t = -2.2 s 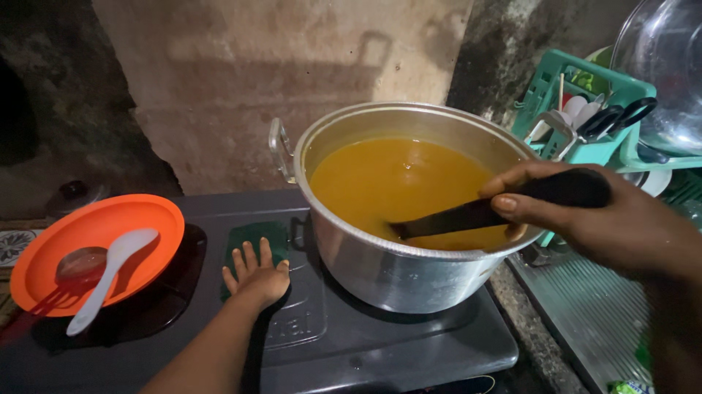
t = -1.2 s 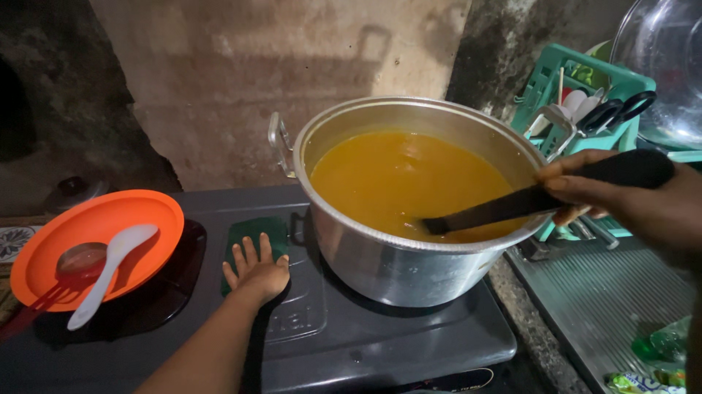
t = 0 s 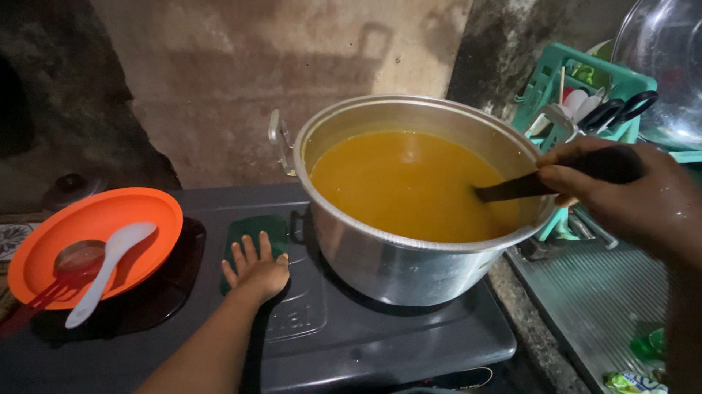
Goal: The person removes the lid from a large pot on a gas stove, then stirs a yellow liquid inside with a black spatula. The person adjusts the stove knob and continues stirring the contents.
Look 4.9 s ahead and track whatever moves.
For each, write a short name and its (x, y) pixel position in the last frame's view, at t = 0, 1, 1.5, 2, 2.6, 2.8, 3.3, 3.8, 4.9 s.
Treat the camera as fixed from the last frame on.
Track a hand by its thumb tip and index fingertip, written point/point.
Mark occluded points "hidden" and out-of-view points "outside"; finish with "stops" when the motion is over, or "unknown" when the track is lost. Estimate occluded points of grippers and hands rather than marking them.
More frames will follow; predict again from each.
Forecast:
black spatula: (554, 180) (461, 198) (454, 192) (460, 170) (526, 164) (537, 163) (515, 160) (461, 163) (479, 188)
right hand: (547, 168)/(543, 169) (457, 196)/(457, 190) (450, 191)/(450, 184) (464, 168)/(459, 156) (527, 156)/(525, 149) (535, 154)/(533, 149) (511, 154)/(508, 149) (459, 164)/(452, 153) (484, 174)/(480, 172)

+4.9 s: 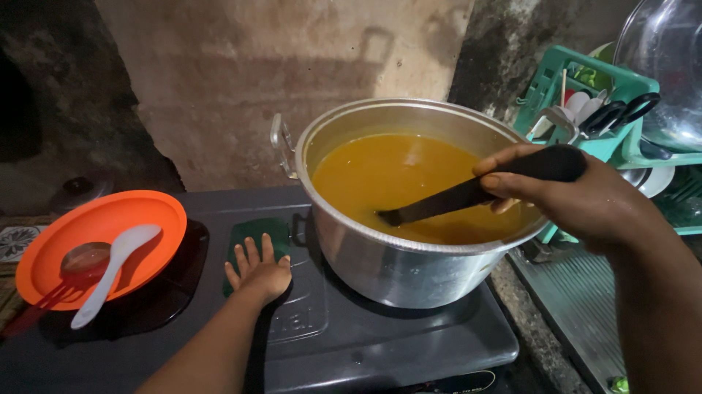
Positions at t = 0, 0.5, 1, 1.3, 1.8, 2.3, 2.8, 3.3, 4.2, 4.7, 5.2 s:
black spatula: (480, 190) (521, 178) (566, 172) (567, 175) (550, 186) (497, 196) (470, 208) (479, 207) (563, 178) (571, 178) (565, 189)
right hand: (485, 177)/(482, 175) (528, 169)/(522, 164) (571, 162)/(566, 156) (568, 168)/(562, 162) (540, 178)/(535, 178) (493, 193)/(488, 189) (474, 201)/(471, 198) (488, 204)/(484, 197) (565, 172)/(560, 164) (565, 173)/(562, 170) (559, 180)/(554, 179)

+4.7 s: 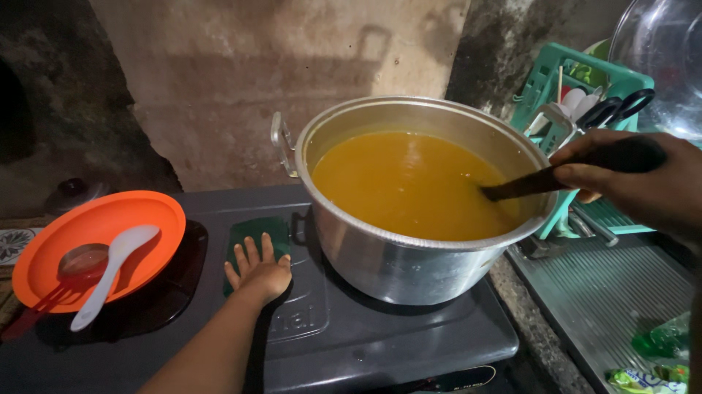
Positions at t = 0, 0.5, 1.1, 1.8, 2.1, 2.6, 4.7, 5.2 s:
black spatula: (568, 175) (563, 185) (473, 197) (495, 198) (499, 203) (484, 322) hidden hidden
left hand: (285, 256)/(264, 233) (283, 257)/(263, 234) (284, 258)/(264, 234) (286, 257)/(266, 239) (300, 303)/(271, 264) (297, 314)/(265, 267) (275, 283)/(243, 250) (247, 296)/(217, 289)
right hand: (563, 170)/(559, 167) (557, 176)/(552, 176) (477, 187)/(472, 184) (522, 210)/(522, 187) (524, 229)/(527, 204) (504, 352)/(512, 329) unknown

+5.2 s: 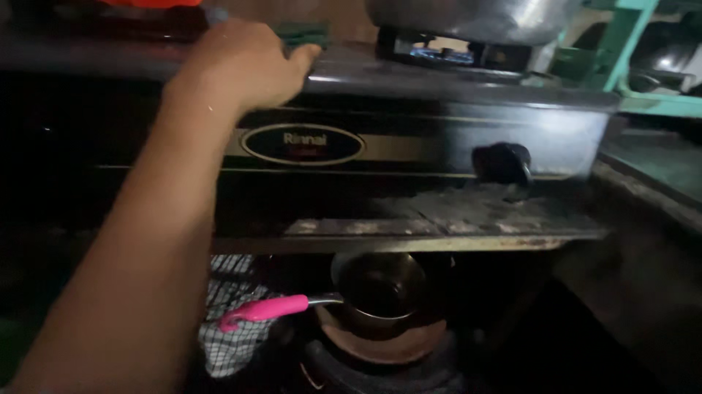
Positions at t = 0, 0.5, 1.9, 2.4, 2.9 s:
left hand: (307, 48)/(264, 71) (312, 145)/(265, 161) (281, 250)/(256, 232) (281, 226)/(254, 206) (282, 172)/(257, 177)

